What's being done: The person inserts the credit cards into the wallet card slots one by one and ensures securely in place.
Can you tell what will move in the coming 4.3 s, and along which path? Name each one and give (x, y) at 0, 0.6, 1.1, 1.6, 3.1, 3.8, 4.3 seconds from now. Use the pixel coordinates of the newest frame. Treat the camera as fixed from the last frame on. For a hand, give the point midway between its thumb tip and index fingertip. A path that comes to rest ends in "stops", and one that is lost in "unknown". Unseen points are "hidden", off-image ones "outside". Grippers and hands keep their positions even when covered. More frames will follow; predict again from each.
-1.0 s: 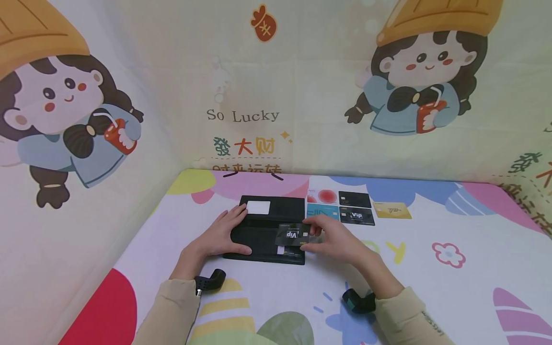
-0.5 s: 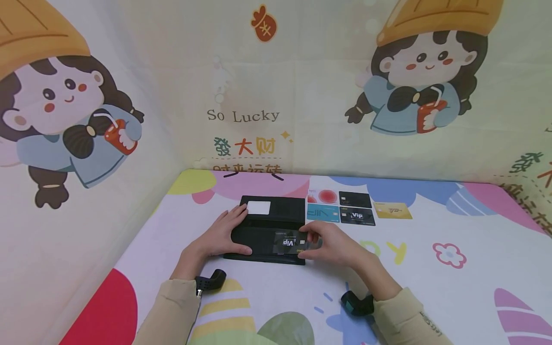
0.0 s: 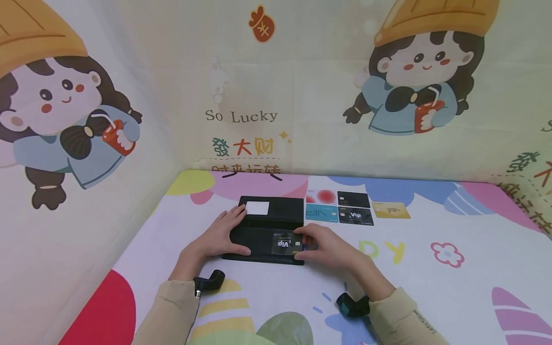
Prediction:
black VIP card with gold chip: (287, 243) (287, 244) (285, 244) (281, 243) (275, 243) stops
right hand: (294, 248) (300, 249) (295, 249) (288, 248) (276, 249) (276, 247) (294, 230)

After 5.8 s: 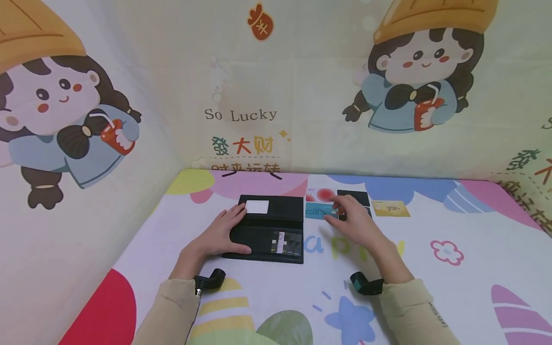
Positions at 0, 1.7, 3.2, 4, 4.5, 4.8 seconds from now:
right hand: (328, 210) (361, 209) (366, 215) stops

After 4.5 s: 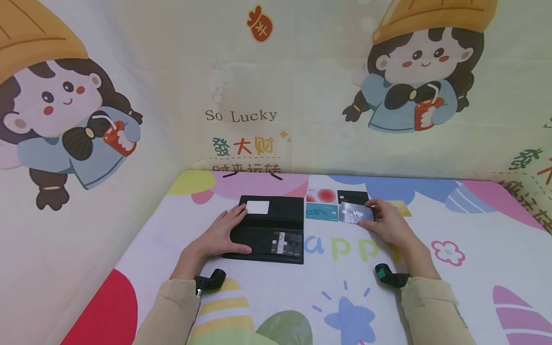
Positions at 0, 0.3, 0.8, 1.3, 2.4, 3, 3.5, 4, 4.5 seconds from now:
black VIP card with silver chip: (356, 214) (357, 214) (357, 213) (355, 210) (336, 208) (326, 207) (318, 208) (314, 207) (310, 208)
right hand: (364, 215) (364, 215) (367, 215) (365, 213) (345, 209) (336, 209) (326, 209) (320, 208) (318, 209)

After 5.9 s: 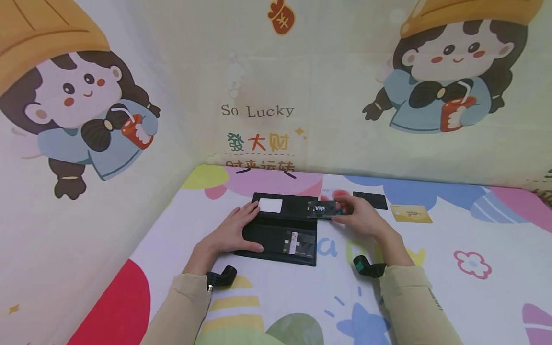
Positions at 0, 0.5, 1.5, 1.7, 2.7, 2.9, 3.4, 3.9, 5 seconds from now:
right hand: (335, 210) (334, 209) (327, 211) (324, 210) (316, 211) (315, 211) (314, 211) (313, 210) (324, 207)

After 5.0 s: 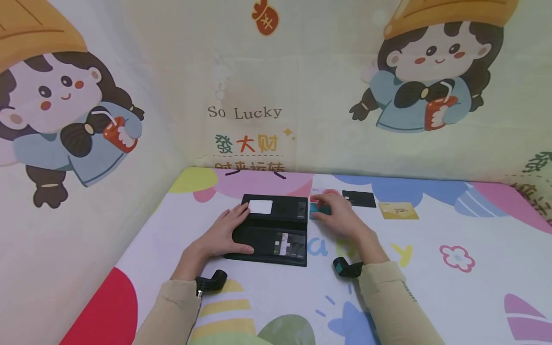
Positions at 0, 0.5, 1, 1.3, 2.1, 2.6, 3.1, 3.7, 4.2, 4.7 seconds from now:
right hand: (313, 207) (325, 205) (332, 205) (335, 207) (337, 211) stops

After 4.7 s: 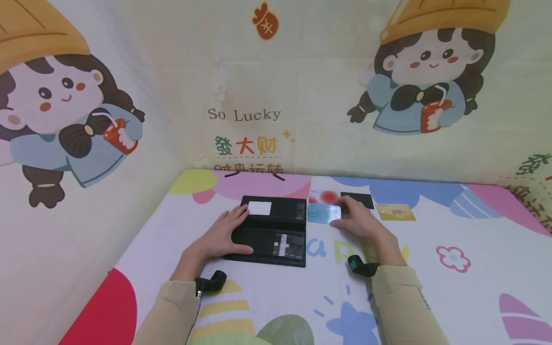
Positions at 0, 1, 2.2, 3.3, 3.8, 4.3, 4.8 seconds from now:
teal VIP card: (324, 214) (325, 213) (320, 205) (310, 205) (309, 207) stops
right hand: (334, 214) (334, 215) (330, 207) (319, 206) (318, 208) (317, 209) (312, 212)

